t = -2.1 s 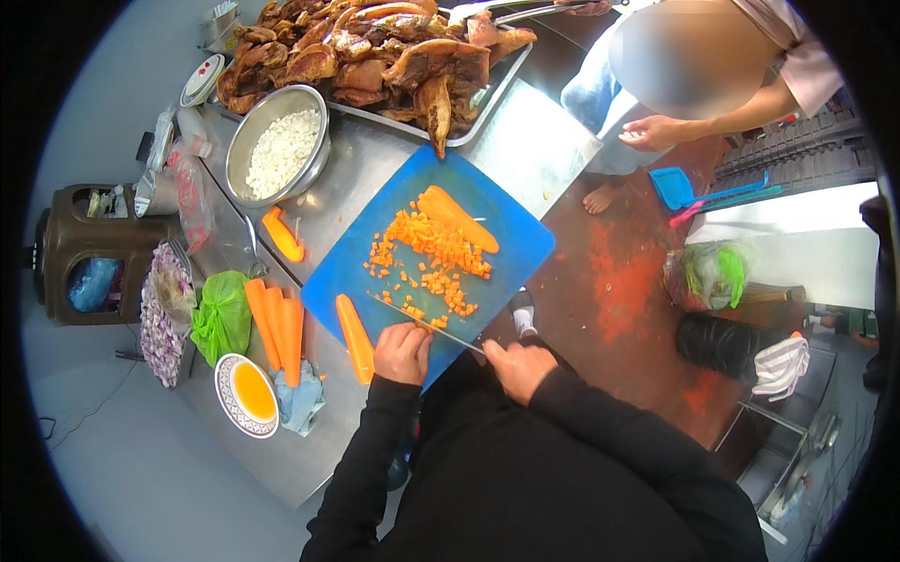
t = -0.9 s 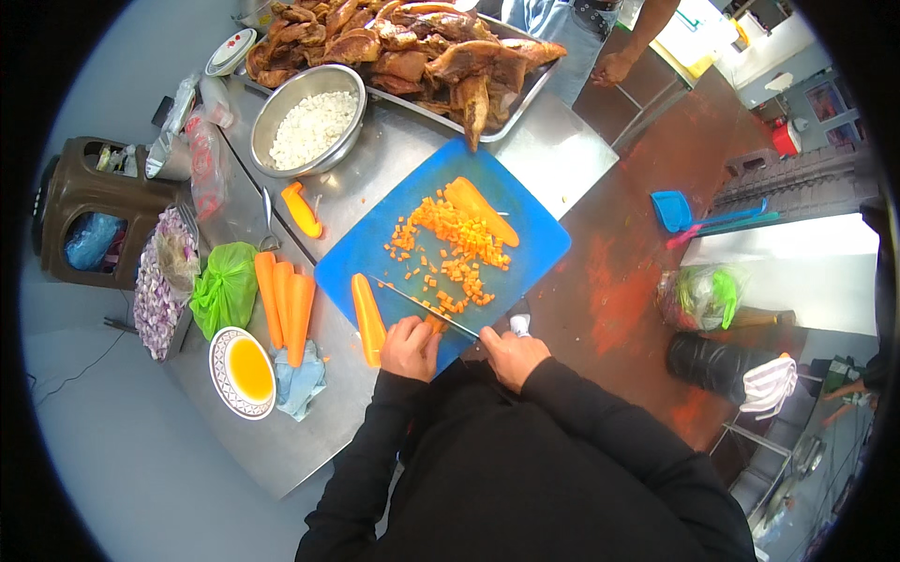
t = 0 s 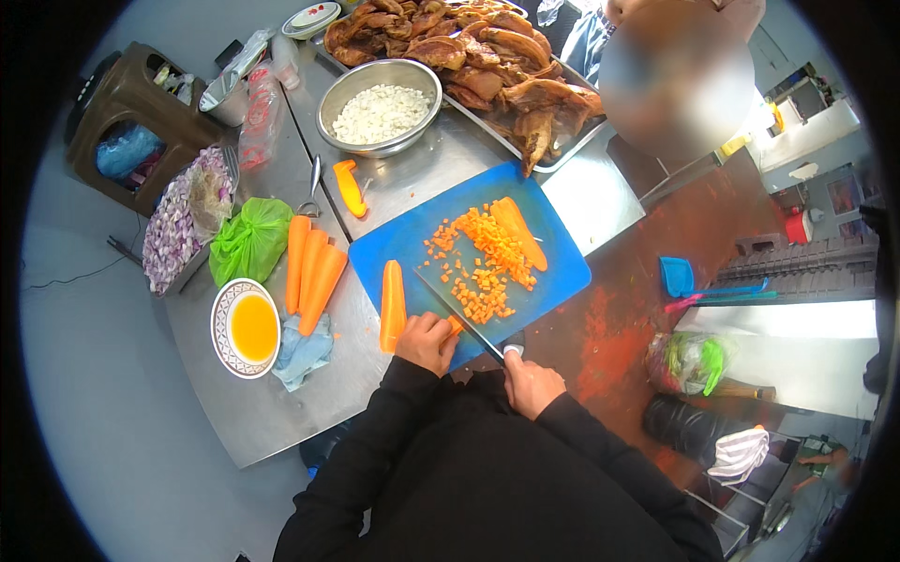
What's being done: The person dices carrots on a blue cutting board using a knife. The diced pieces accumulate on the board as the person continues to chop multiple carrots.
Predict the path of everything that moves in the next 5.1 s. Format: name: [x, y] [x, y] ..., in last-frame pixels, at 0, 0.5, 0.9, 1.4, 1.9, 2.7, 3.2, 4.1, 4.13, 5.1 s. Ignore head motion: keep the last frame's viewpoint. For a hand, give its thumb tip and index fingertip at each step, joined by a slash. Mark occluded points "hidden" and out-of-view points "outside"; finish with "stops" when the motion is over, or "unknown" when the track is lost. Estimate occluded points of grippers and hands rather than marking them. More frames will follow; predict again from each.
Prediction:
kitchen knife: [464, 319] [464, 325] [472, 315] [466, 324] [463, 325] [467, 324] [458, 330] [459, 320] [456, 323] [463, 342]
left hand: [454, 340]/[450, 331] [455, 340]/[450, 334] [459, 335]/[453, 329] [455, 340]/[450, 336] [455, 342]/[451, 335] [455, 341]/[450, 332] [450, 341]/[448, 337] [449, 344]/[447, 341] [449, 344]/[447, 341] [394, 332]/[379, 318]

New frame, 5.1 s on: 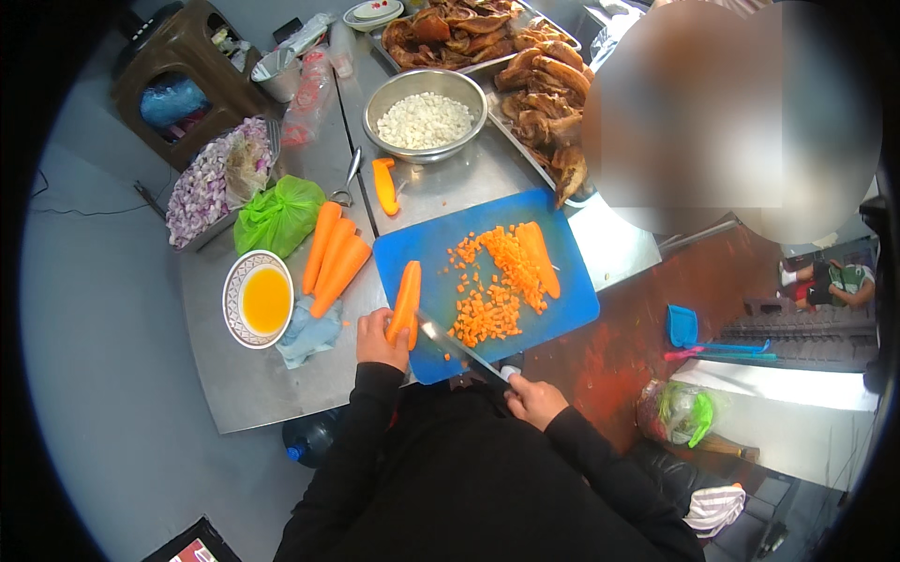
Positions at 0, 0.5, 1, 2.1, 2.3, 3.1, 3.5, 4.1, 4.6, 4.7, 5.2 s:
kitchen knife: [467, 353] [478, 324] [479, 318] [488, 332] [485, 331] [493, 311] [507, 310] [497, 305] [536, 329] [527, 329] [489, 329]
carrot slice: hidden hidden hidden [398, 299] [461, 312] [468, 317] [469, 317] [470, 314] [470, 329] [467, 330] [462, 338]
left hand: [403, 331]/[390, 315] [404, 335]/[392, 334] [411, 335]/[397, 314] [409, 324]/[401, 322] [456, 330]/[448, 330] [462, 337]/[454, 316] [462, 338]/[454, 318] [452, 338]/[457, 316] [457, 335]/[477, 324] [455, 339]/[471, 325] [453, 348]/[455, 328]
right hand: [509, 395]/[515, 389] [514, 368]/[521, 361] [516, 367]/[521, 355] [503, 393]/[511, 382] [500, 394]/[509, 383] [497, 384]/[507, 371] [491, 381]/[502, 374] [501, 379]/[510, 373] [539, 395]/[548, 389] [543, 393]/[551, 386] [532, 373]/[539, 367]

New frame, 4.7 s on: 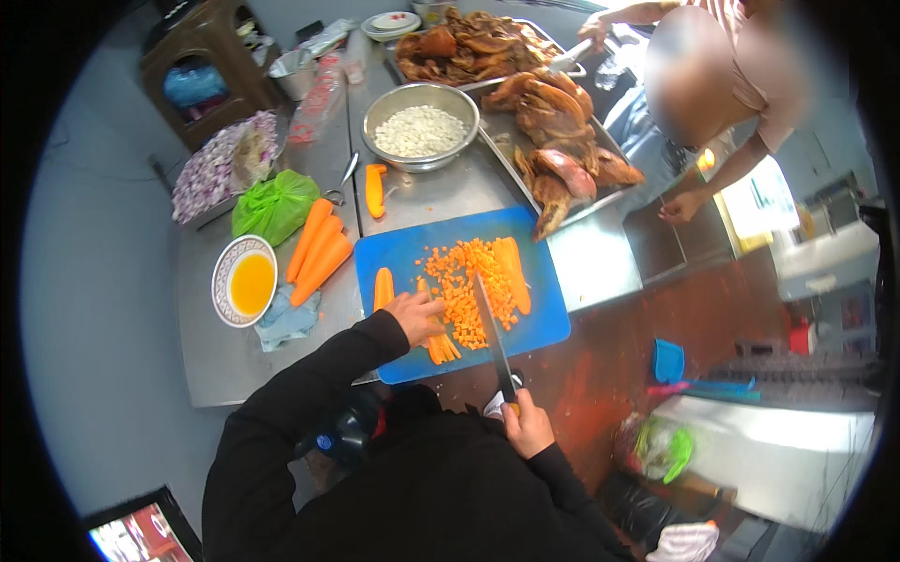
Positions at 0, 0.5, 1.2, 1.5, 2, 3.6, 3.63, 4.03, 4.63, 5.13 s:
kitchen knife: [495, 341] [458, 337] [488, 306] [489, 302] [488, 326] [469, 331] [460, 343] [453, 344] [466, 345] [468, 342]
carrot slice: [437, 336] [431, 344] [447, 323] [452, 316] [453, 317] [430, 333] [432, 333] [428, 330] [446, 323] [437, 332]
left hand: [424, 344]/[442, 332] [422, 352]/[425, 332] [445, 334]/[432, 318] [451, 330]/[438, 316] [449, 329]/[440, 324] [422, 347]/[425, 346] [420, 347]/[424, 346] [422, 342]/[419, 339] [447, 339]/[440, 331] [433, 343]/[430, 338]
right hand: [505, 406]/[514, 400] [497, 386]/[504, 380] [516, 360]/[526, 355] [511, 366]/[521, 362] [506, 383]/[515, 378] [491, 401]/[486, 362] [491, 401]/[488, 362] [485, 401]/[481, 361] [501, 400]/[491, 360] [507, 390]/[493, 349]

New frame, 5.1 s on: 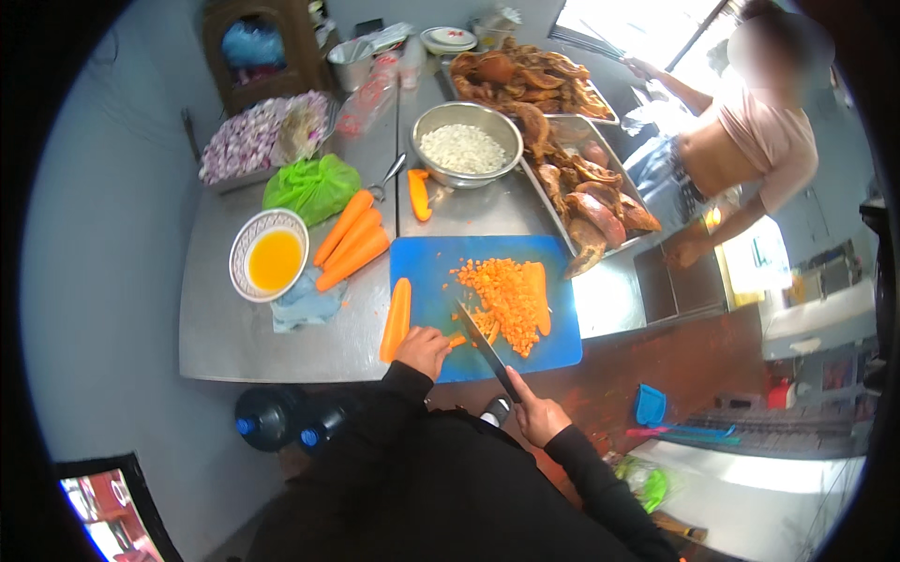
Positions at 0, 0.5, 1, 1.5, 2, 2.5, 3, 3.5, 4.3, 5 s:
kitchen knife: [488, 353] [477, 345] [458, 353] [462, 360] [569, 353] [533, 367] [486, 314] [493, 316] [498, 338] [498, 339]
carrot slice: [456, 341] [454, 340] [439, 349] hidden hidden hidden hidden hidden hidden hidden
carrot slice: [537, 298] [537, 298] [537, 298] [537, 298] [537, 298] [537, 278] [370, 330] [401, 327] [414, 366] [451, 329]
left hand: [450, 351]/[447, 345] [447, 351]/[446, 348] [440, 353]/[434, 352] [381, 352]/[372, 334] [526, 288]/[547, 284] [504, 259]/[511, 254] [374, 355]/[375, 357] [397, 350]/[395, 344] [422, 385]/[410, 375] [451, 338]/[434, 311]
right hand: [519, 404]/[512, 362] [501, 411]/[499, 372] [492, 414]/[488, 375] [501, 410]/[491, 374] [551, 409]/[569, 383] [539, 423]/[541, 420] [503, 366]/[507, 358] [511, 371]/[512, 357] [541, 358]/[543, 352] [514, 396]/[520, 383]

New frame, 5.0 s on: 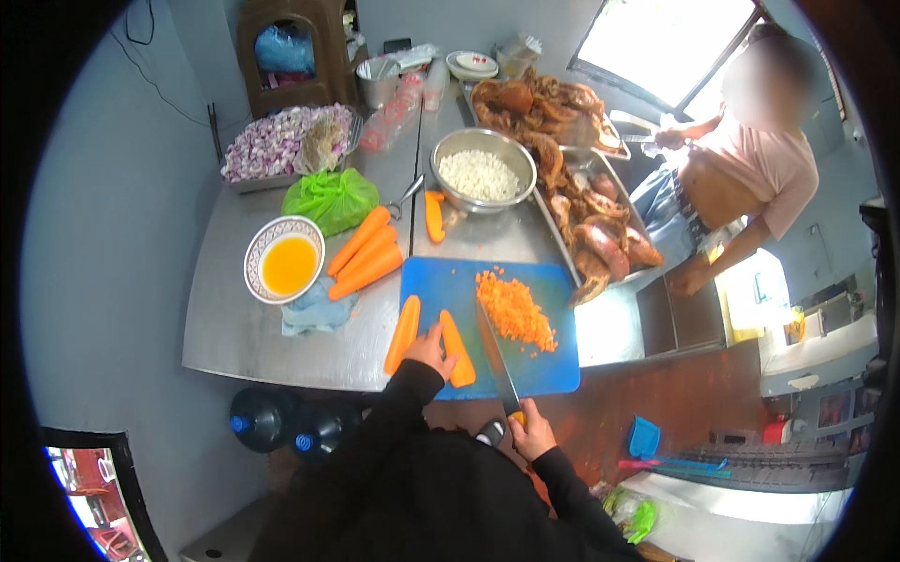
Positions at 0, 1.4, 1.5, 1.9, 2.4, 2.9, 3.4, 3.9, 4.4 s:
kitchen knife: [499, 361] [483, 359] [514, 340] [487, 363] [484, 369] [560, 364] [484, 364] [487, 357] [489, 349]
carrot slice: [456, 348] [471, 353] [472, 354] [473, 352] [471, 362] [475, 360] [477, 359] [469, 361] [469, 358]
left hand: [454, 357]/[440, 330] [468, 373]/[458, 335] [468, 373]/[457, 336] [468, 374]/[456, 336] [470, 379]/[457, 339] [469, 379]/[455, 338] [468, 379]/[459, 341] [465, 381]/[455, 363] [456, 378]/[450, 364]
right hand: [511, 418]/[518, 406] [494, 414]/[501, 409] [503, 406]/[513, 401] [489, 420]/[498, 415] [489, 431]/[499, 423] [510, 419]/[522, 408] [489, 424]/[497, 416] [491, 420]/[497, 411] [498, 417]/[507, 410]

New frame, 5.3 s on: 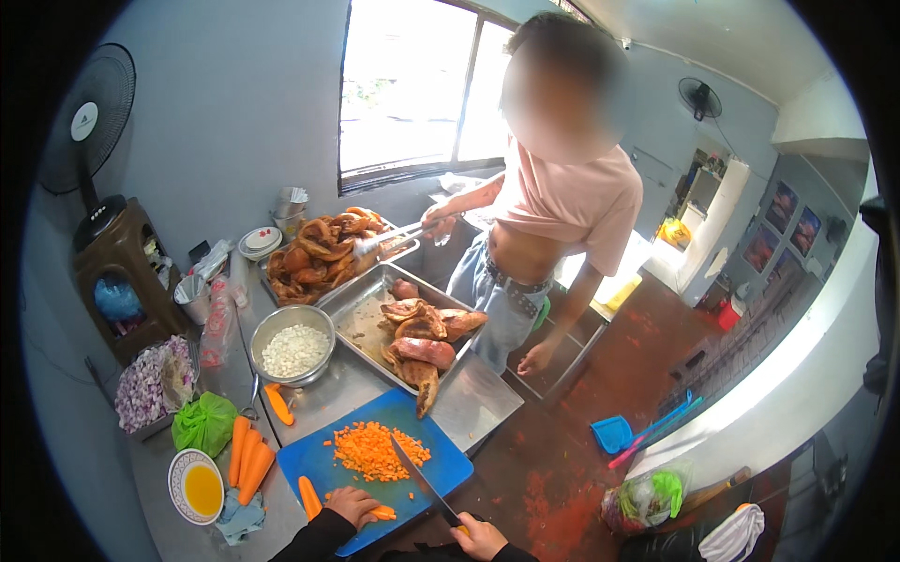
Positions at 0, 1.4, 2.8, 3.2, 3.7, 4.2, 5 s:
kitchen knife: [426, 485] [405, 496] [400, 474] [392, 484] [394, 494] [397, 506] [358, 469]
carrot slice: [380, 513] [372, 502] [349, 504] [350, 511] [359, 497] [359, 500] [375, 495]
left hand: [376, 521]/[377, 507] [370, 508]/[365, 502] [344, 513]/[339, 505] [347, 520]/[341, 514] [364, 507]/[353, 496] [362, 508]/[356, 504] [375, 508]/[371, 504]
right hand: [454, 530]/[456, 521] [441, 535]/[443, 524] [443, 501]/[447, 496] [434, 505]/[438, 499] [439, 529]/[434, 519] [447, 535]/[439, 523] [399, 504]/[403, 498]

